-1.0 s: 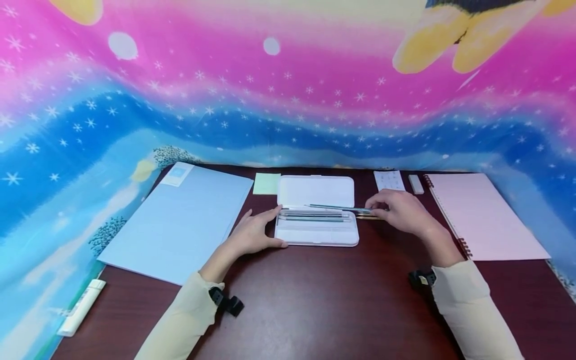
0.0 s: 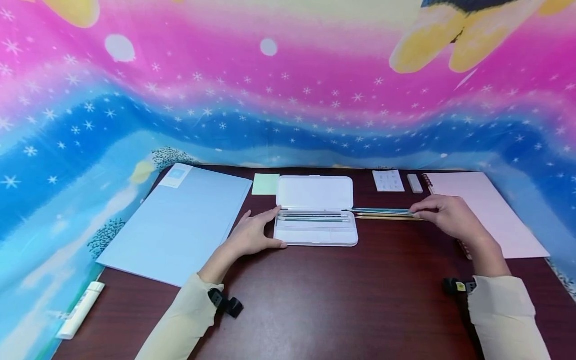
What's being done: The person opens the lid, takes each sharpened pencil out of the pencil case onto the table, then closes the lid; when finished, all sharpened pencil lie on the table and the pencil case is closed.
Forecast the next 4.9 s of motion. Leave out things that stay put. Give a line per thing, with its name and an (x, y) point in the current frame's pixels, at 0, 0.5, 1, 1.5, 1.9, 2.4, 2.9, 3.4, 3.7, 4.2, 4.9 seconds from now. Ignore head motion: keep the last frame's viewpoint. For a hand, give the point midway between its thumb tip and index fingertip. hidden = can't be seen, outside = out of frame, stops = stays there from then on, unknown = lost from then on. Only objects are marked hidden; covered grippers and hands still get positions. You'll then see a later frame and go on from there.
teal pencil: (383, 212) (392, 217) (392, 221) stops
pink pencil: (313, 221) (313, 221) (313, 221) (313, 221) (313, 221) (313, 221) (313, 221) (313, 221) (313, 222) (314, 226) (334, 214)
right hand: (407, 213) (416, 216) (416, 221) (414, 221) (414, 219) (413, 219) (377, 215) (331, 223) (327, 227) (328, 226) (352, 211)

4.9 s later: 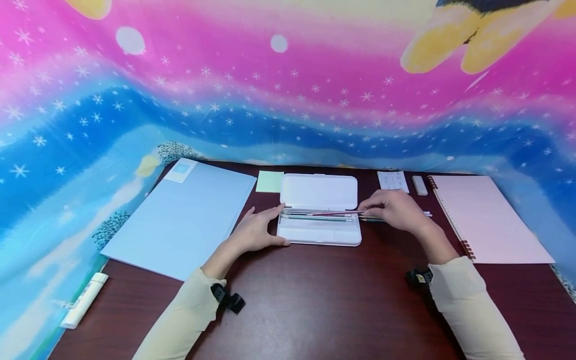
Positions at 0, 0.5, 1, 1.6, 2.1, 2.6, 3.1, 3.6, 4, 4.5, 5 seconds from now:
pink pencil: (338, 213) (365, 209) (388, 216) (395, 224) (394, 225) (395, 225) (393, 224) (397, 224) (402, 223) stops
pale blue-green pencil: (317, 216) (317, 216) (317, 216) (317, 216) (317, 216) (317, 216) (317, 216) (317, 216) (316, 215) (320, 220) (357, 205)
right hand: (357, 211) (382, 210) (405, 216) (412, 226) (409, 226) (411, 226) (407, 224) (356, 211) (334, 216) (333, 217) (376, 208)

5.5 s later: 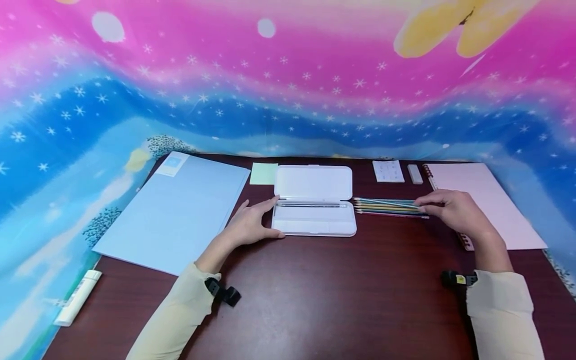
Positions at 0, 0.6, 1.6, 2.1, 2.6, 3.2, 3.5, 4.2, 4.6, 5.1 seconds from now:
pale blue-green pencil: (390, 203) (391, 212) (393, 216) (395, 217) stops
dark gray pencil: (311, 205) (311, 205) (311, 205) (311, 205) (311, 205) (311, 205) (311, 206) (311, 209) (314, 217) (342, 199)
right hand: (412, 206) (414, 214) (411, 218) (412, 218) (397, 206) (332, 203) (328, 209) (326, 211) (327, 213) (367, 202)

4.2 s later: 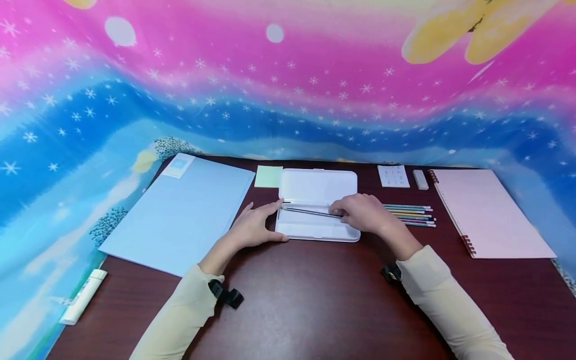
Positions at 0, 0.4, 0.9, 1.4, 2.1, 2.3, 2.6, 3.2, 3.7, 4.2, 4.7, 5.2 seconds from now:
white plastic pencil case: (319, 205) (319, 205) (319, 205) (319, 205) (319, 205) (319, 205) (319, 205) (319, 205) (319, 205) (317, 206) (317, 220) (315, 221)
dark gray pencil: (316, 212) (319, 220) (348, 203) (396, 219) (396, 227) (397, 227) (398, 224) (399, 222) (407, 228) stops
right hand: (330, 215) (332, 216) (372, 206) (415, 223) (414, 227) (413, 226) (413, 226) (411, 224) (401, 203) (345, 169) (330, 219) (325, 226)

